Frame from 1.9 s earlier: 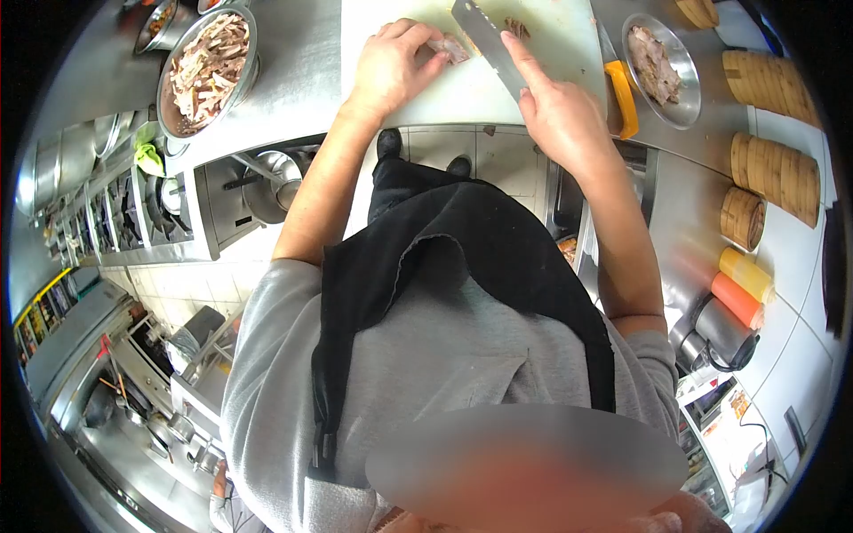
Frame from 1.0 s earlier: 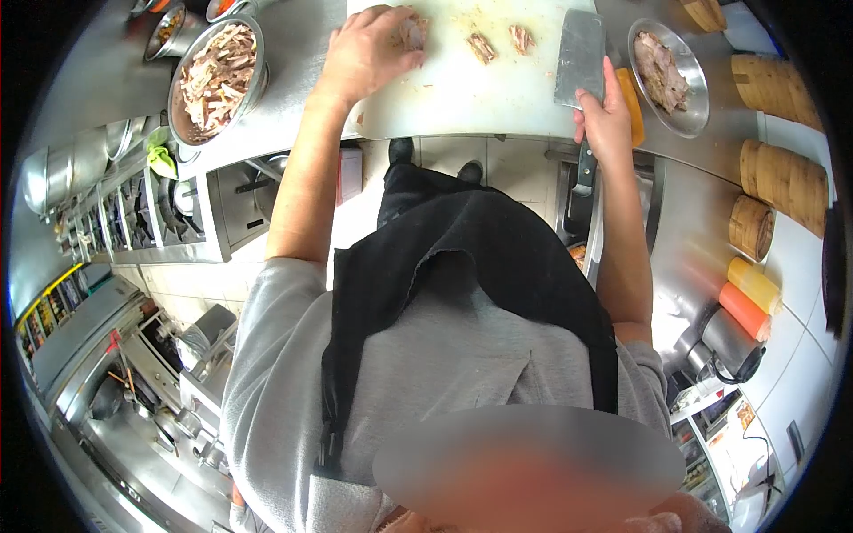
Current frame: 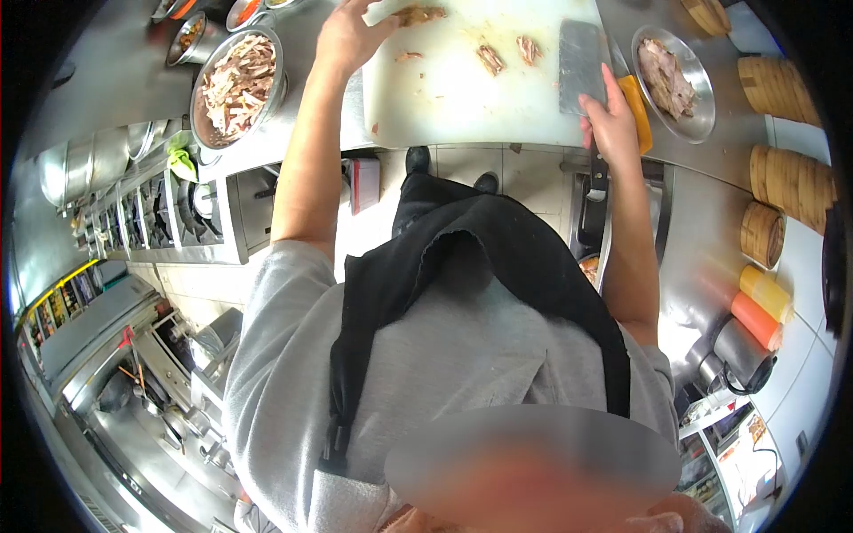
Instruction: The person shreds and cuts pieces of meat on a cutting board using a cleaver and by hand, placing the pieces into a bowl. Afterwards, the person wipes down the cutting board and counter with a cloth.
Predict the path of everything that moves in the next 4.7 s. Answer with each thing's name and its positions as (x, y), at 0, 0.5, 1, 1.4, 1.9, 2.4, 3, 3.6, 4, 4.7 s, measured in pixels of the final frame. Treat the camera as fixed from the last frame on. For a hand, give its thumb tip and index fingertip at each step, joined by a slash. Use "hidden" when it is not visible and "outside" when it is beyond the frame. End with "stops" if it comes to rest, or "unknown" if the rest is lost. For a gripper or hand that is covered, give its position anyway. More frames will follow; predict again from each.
cleaver with black handle: (581, 77) (580, 77) (590, 73) (591, 70) (587, 70) (585, 72) (584, 72) (578, 72) (545, 93) (512, 29)
long browned meat scrap: (418, 16) (418, 16) (418, 16) (418, 16) (418, 16) (423, 13) (438, 33) (400, 102) (374, 160) (283, 307)
small oblong meat piece: (490, 59) (490, 59) (514, 64) (515, 52) hidden hidden hidden hidden hidden hidden
left hand: (376, 16)/(376, 1) (478, 56)/(489, 45) (500, 64)/(524, 52) (509, 57)/(512, 49) (258, 45)/(256, 36) (422, 18)/(410, 10) (435, 42)/(428, 29) (457, 43)/(452, 42) (353, 182)/(354, 170) (281, 315)/(280, 310)
right hand: (581, 98)/(600, 71) (582, 93)/(600, 68) (591, 95)/(611, 68) (589, 97)/(609, 68) (586, 97)/(606, 68) (585, 95)/(604, 67) (584, 100)/(601, 70) (582, 98)/(595, 66) (540, 124)/(562, 82) (336, 76)/(322, 57)

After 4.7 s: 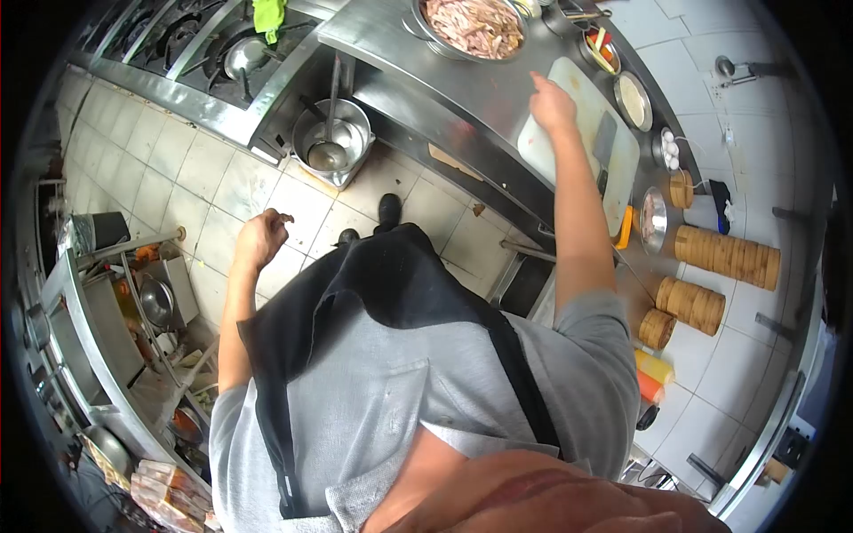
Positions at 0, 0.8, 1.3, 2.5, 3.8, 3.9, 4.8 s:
green cloth: (268, 16) (268, 16) (268, 16) (264, 10) (346, 143) (413, 149) (601, 89)
long browned meat scrap: (279, 223) (267, 187) (183, 186) hidden hidden hidden hidden
left hand: (282, 229)/(278, 223) (261, 201)/(257, 197) (177, 197)/(180, 197) (158, 327)/(159, 331) (354, 151)/(363, 149) (416, 166)/(424, 157) (594, 92)/(599, 80)
right hand: (540, 95)/(536, 74) (523, 23)/(521, 17) (275, 176)/(275, 168) (268, 17)/(278, 7) (355, 186)/(366, 158) (417, 218)/(426, 197) (605, 187)/(613, 185)

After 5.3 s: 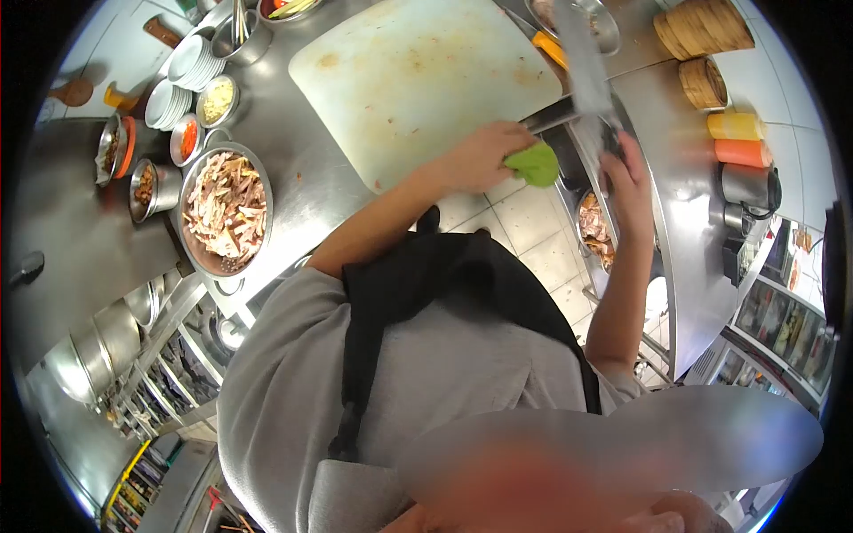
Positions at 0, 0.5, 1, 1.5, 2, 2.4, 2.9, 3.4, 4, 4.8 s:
cleaver with black handle: (585, 69) (638, 248) (615, 288) (606, 282) (562, 257) (560, 244) (565, 255) (575, 256) (576, 259) (626, 254)
green cloth: (533, 164) (562, 156) (526, 49) (458, 4) outside (439, 112) (452, 201) (320, 140) (331, 41) (598, 205)
left hand: (511, 166)/(531, 147) (544, 165)/(569, 146) (522, 68)/(524, 47) (466, 23)/(464, 10) outside (431, 134)/(443, 96) (453, 228)/(463, 196) (338, 191)/(327, 167) (362, 71)/(338, 53) (609, 249)/(621, 229)
right hand: (602, 154)/(601, 139) (602, 286)/(601, 289) (581, 322)/(582, 322) (577, 313)/(577, 318) (549, 301)/(552, 306) (559, 290)/(562, 293) (563, 296)/(568, 300) (572, 297)/(576, 301) (570, 302)/(573, 306) (606, 304)/(607, 307)

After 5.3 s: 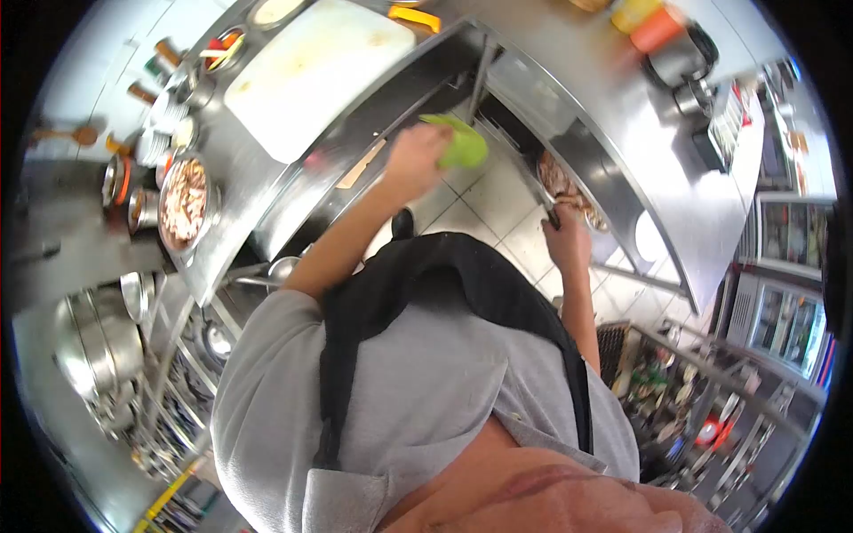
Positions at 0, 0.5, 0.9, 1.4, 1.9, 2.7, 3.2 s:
cleaver with black handle: (533, 189) (445, 223) (412, 239) (378, 255) (397, 238) (461, 167) (500, 163)
green cloth: (458, 143) (423, 205) (316, 299) (217, 344) (217, 344) (217, 344) hidden
left hand: (445, 162)/(450, 138) (398, 232)/(403, 213) (301, 321)/(287, 315) (164, 321)/(157, 322) (187, 226)/(179, 213) (268, 76)/(264, 65) outside
right hand: (545, 223)/(554, 209) (475, 232)/(468, 218) (448, 258)/(445, 245) (418, 265)/(417, 251) (435, 259)/(437, 244) (487, 206)/(495, 201) (498, 204)/(505, 214)

